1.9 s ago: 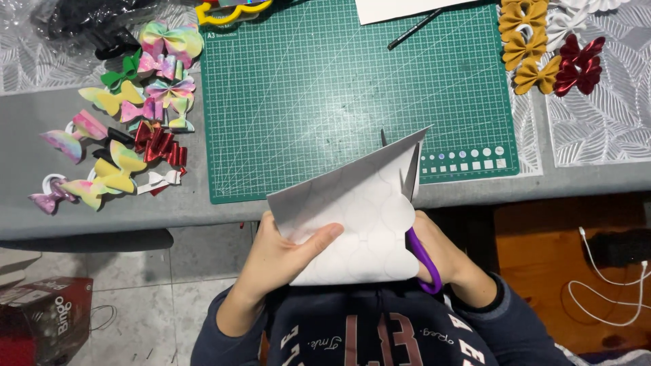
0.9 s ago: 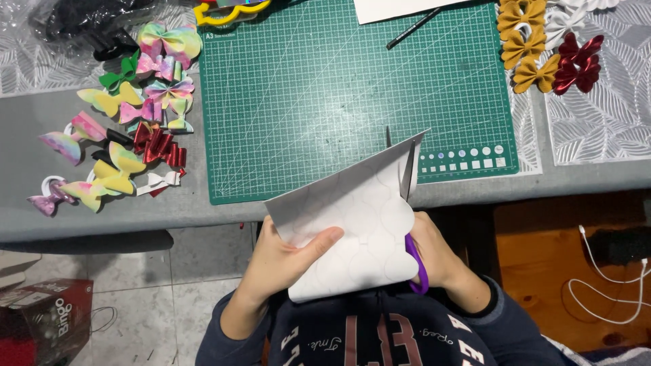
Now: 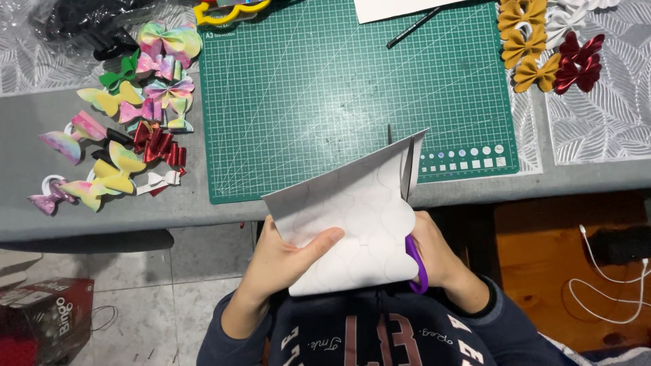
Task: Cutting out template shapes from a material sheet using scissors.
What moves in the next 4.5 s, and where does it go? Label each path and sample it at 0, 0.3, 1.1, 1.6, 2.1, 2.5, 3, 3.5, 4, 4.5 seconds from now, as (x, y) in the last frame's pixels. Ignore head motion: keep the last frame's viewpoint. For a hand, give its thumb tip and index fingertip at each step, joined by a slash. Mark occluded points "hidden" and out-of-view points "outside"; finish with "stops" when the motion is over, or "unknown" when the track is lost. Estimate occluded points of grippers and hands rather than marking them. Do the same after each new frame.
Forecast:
white sheet with traced shapes: (352, 222) (350, 220) (354, 206) (357, 221) (356, 223) (355, 223) (352, 223) (355, 226) (356, 234) (353, 230)
purple-handled scissors: (409, 217) (409, 217) (415, 213) (414, 190) (413, 190) (410, 189) (409, 189) (409, 194) (410, 200) (409, 200)
left hand: (338, 236)/(336, 209) (339, 236)/(335, 204) (326, 181)/(327, 171) (334, 199)/(339, 180) (338, 207)/(344, 197) (337, 207)/(345, 196) (331, 205)/(338, 190) (332, 208)/(337, 196) (327, 210)/(331, 195) (325, 206)/(330, 193)
right hand: (376, 265)/(366, 222) (377, 267)/(365, 226) (381, 253)/(363, 218) (382, 246)/(372, 198) (371, 242)/(367, 197) (374, 241)/(371, 196) (373, 239)/(371, 194) (378, 241)/(371, 197) (381, 247)/(367, 204) (382, 245)/(364, 214)

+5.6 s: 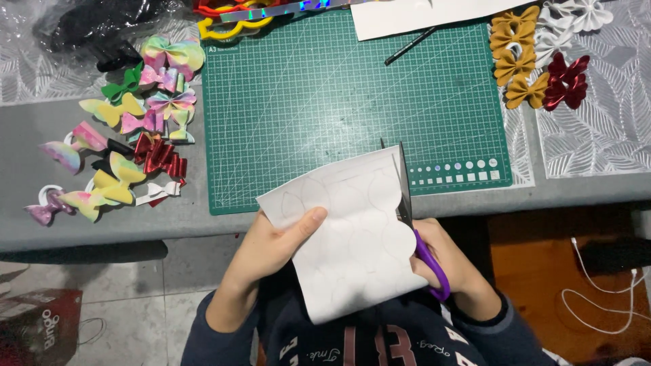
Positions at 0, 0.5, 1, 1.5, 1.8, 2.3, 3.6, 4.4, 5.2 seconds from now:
white sheet with traced shapes: (348, 230) (347, 224) (341, 217) (340, 221) (339, 216) (338, 212) (341, 211) (343, 212) (343, 218)
purple-handled scissors: (409, 221) (412, 224) (411, 227) (412, 230) (414, 228) (417, 228) (419, 229) (422, 233) (422, 234)
left hand: (321, 212)/(326, 197) (324, 217)/(331, 195) (321, 219)/(330, 195) (321, 222)/(328, 197) (322, 220)/(332, 194) (321, 220)/(328, 197) (324, 220)/(325, 205) (327, 220)/(319, 210) (327, 222)/(327, 208)
right hand: (392, 258)/(376, 237) (408, 265)/(379, 232) (410, 267)/(399, 246) (407, 275)/(412, 253) (415, 275)/(429, 259) (421, 277)/(434, 263) (432, 279)/(441, 257) (438, 277)/(442, 258) (437, 280)/(444, 262)

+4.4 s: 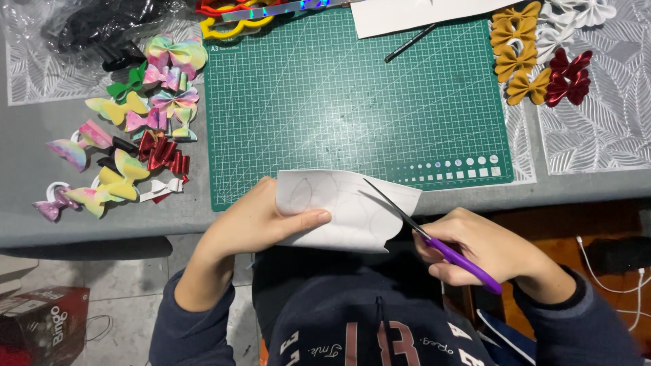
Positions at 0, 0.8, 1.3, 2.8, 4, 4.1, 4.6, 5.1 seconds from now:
white sheet with traced shapes: (343, 211) (343, 217) (348, 219) (348, 221) (358, 198) (358, 196) (341, 216) (328, 205)
purple-handled scissors: (422, 233) (422, 234) (408, 229) (408, 226) (414, 223) (413, 224) (418, 224) (421, 229)
left hand: (327, 218)/(319, 209) (327, 221)/(327, 207) (336, 221)/(341, 205) (340, 220)/(343, 204) (325, 224)/(331, 219) (325, 221)/(332, 218) (308, 201)/(308, 196) (300, 191)/(285, 200)
right hand: (437, 277)/(442, 258) (437, 280)/(444, 262) (403, 275)/(397, 263) (389, 261)/(378, 250) (398, 258)/(391, 253) (396, 255)/(391, 253) (426, 275)/(427, 250) (444, 283)/(443, 256)

